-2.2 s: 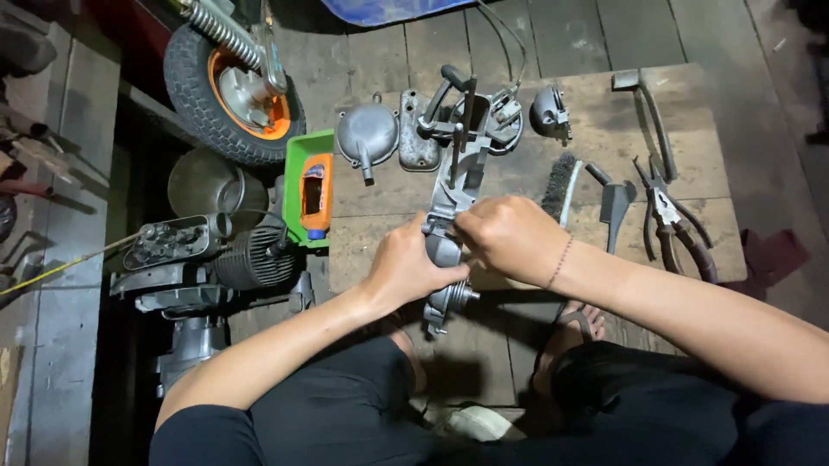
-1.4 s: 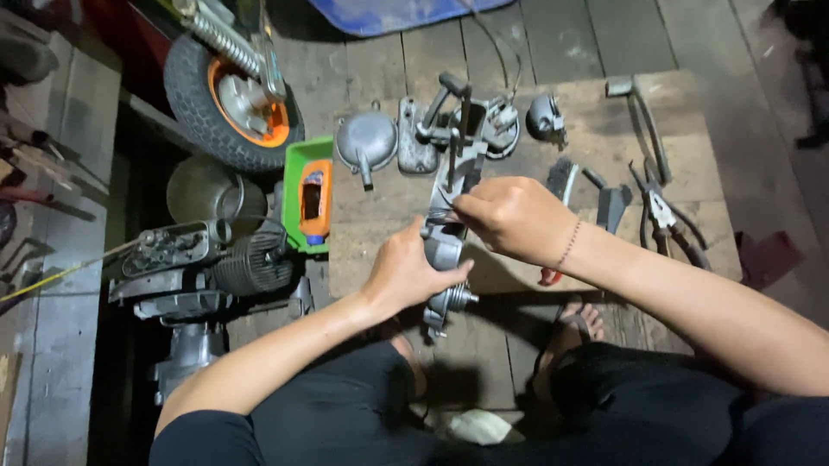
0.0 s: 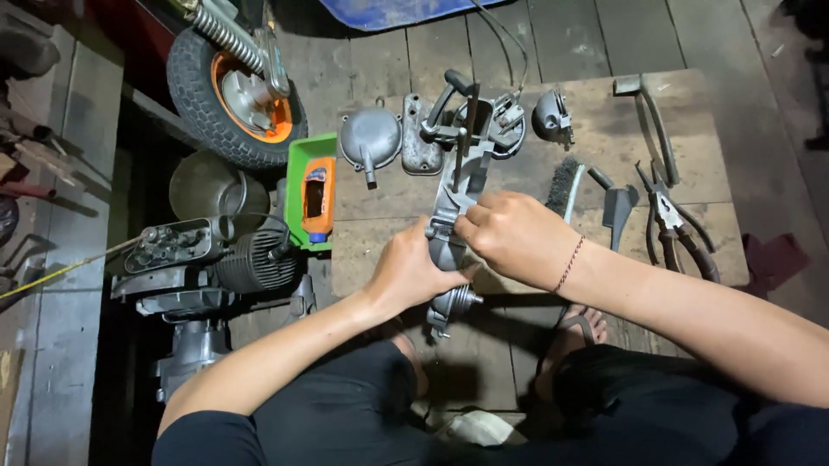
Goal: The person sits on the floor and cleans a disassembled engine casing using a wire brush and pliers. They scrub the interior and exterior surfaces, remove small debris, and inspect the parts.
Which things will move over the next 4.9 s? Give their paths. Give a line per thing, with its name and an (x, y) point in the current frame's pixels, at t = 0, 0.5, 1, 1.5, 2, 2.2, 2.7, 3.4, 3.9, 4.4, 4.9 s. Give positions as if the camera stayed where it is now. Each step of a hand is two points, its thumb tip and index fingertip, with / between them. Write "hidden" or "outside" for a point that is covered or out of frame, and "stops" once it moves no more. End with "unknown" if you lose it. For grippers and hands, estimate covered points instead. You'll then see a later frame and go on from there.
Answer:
small metal scraper blade: (449, 221) (444, 205) (455, 207) (451, 201) (453, 201) (453, 213) hidden hidden (449, 221) (448, 214) (448, 208)
right hand: (471, 228)/(475, 231) (446, 200)/(457, 210) (475, 221)/(478, 226) (464, 223)/(468, 226) (468, 223)/(477, 228) (469, 227)/(476, 232) (455, 176)/(451, 171) (442, 218)/(454, 225) (466, 227)/(470, 231) (451, 188)/(454, 194) (467, 224)/(473, 229)

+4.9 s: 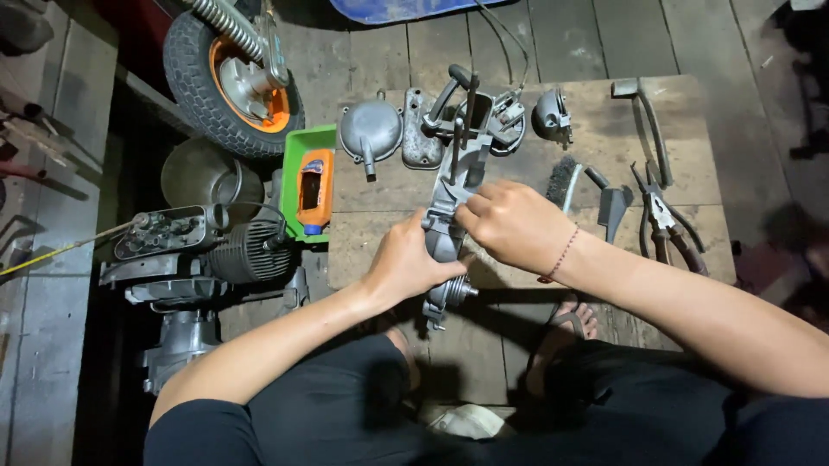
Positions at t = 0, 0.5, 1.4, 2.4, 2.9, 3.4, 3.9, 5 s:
silver engine casing half: (451, 214) (450, 216) (448, 215) (448, 214) (447, 215) (447, 212) (448, 215) (432, 211)
small metal scraper blade: (452, 198) (455, 198) (458, 190) (457, 206) (439, 197) (442, 207) (445, 216) (700, 201)
left hand: (470, 269)/(433, 233) (474, 263)/(439, 230) (470, 264)/(432, 233) (469, 264)/(434, 231) (466, 264)/(434, 230) (473, 267)/(434, 233) (471, 270)/(437, 235) (427, 262)/(412, 249)
right hand: (470, 214)/(477, 220) (464, 196)/(459, 194) (465, 187)/(464, 183) (460, 206)/(463, 203) (458, 206)/(436, 196) (461, 225)/(464, 224) (453, 218)/(454, 218) (711, 202)/(713, 197)

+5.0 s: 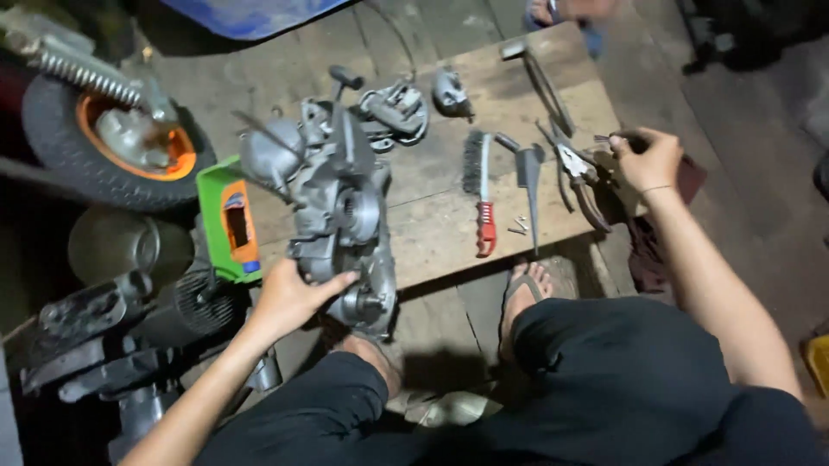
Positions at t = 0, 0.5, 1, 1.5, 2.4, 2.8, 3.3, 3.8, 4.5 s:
silver engine casing half: (345, 223) (350, 225) (340, 222) (345, 221) (375, 218) (378, 227) (379, 227) (362, 212) (370, 217)
small metal scraper blade: (604, 140) (590, 151) (601, 158) stops
left hand: (352, 275)/(336, 265) (357, 269)/(328, 284) (325, 253)/(306, 260) (329, 252)/(309, 260) (315, 223)/(317, 217) (330, 196)/(343, 207) (333, 186)/(350, 200) (322, 169)/(331, 180) (339, 177)/(345, 187)
right hand: (614, 138)/(615, 134) (588, 158)/(590, 137) (420, 214)/(418, 186) (360, 195)/(372, 149) (419, 184)/(441, 170) (434, 209)/(457, 210) (435, 211)/(455, 218) (422, 196)/(438, 215) (433, 205)/(446, 220)

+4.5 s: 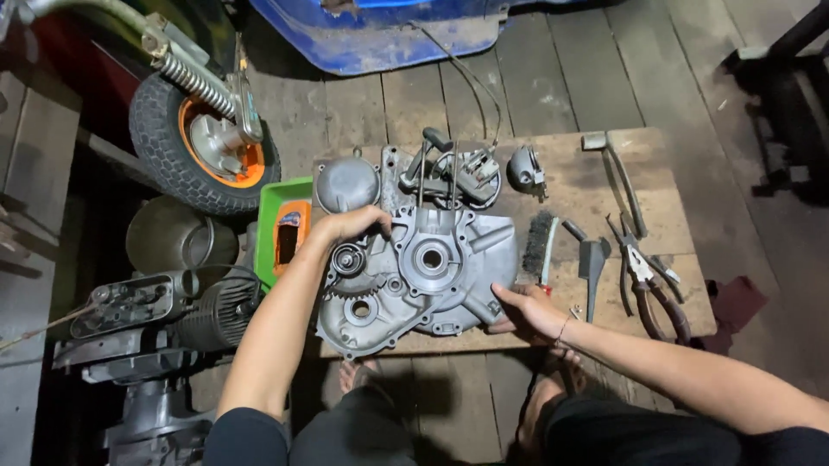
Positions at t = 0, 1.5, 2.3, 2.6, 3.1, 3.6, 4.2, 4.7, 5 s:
left hand: (399, 231)/(401, 239) (398, 231)/(383, 218) (452, 306)/(451, 293) (440, 304)/(436, 290) (418, 296)/(414, 283) (425, 295)/(421, 281) (438, 420)/(432, 390) outside/(383, 459) (389, 444)/(372, 419)
right hand: (489, 283)/(494, 298) (507, 284)/(531, 304) (575, 324)/(581, 313) (572, 321)/(569, 300) (580, 309)/(582, 299) (574, 306)/(575, 296) (575, 313)/(574, 303) (574, 324)/(570, 308) (573, 319)/(572, 303)

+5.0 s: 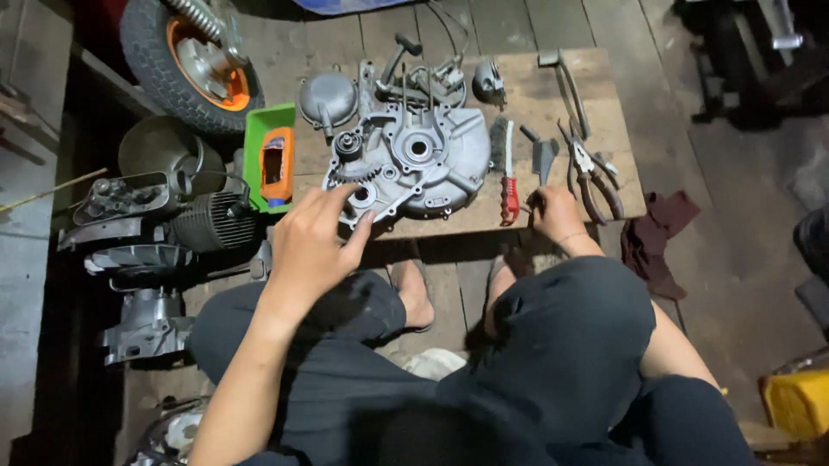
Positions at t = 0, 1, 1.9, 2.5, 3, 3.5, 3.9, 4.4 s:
small metal bolt: (527, 210) (448, 188) (447, 206) (447, 206) (447, 206) hidden hidden hidden
small metal bolt: (521, 187) (521, 187) (525, 198) (526, 204) (495, 183) (432, 184) stops
left hand: (370, 211)/(356, 188) (459, 234)/(455, 225) (453, 237)/(451, 233) (454, 218)/(446, 187) (467, 225)/(459, 219) (436, 224)/(432, 217) stops
right hand: (534, 210)/(534, 196) (452, 182)/(449, 155) (480, 183)/(484, 167) (530, 214)/(533, 200) (506, 191)/(496, 174) (440, 194)/(435, 182) (437, 204)/(424, 179) (436, 193)/(437, 174)

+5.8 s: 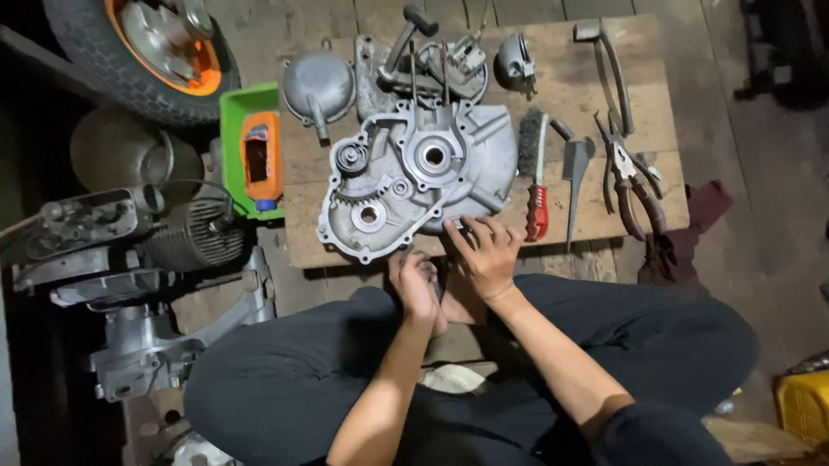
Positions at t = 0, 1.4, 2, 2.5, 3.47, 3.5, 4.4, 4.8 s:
silver engine casing half: (420, 177) (424, 179) (426, 166) (422, 147) (406, 148) (409, 148) (446, 237) (445, 221)
left hand: (422, 251)/(413, 250) (396, 238)/(395, 241) (371, 228)/(385, 235) (384, 269)/(351, 294) (360, 242)/(308, 227) (359, 247)/(309, 232) (370, 242)/(352, 224) (354, 205)/(343, 194)
right hand: (457, 241)/(443, 222) (464, 233)/(447, 221) (466, 226)/(437, 212) (446, 222)/(424, 192) (414, 168)/(393, 164) (412, 172)/(392, 169) (430, 194)/(423, 179) (431, 158)/(422, 150)

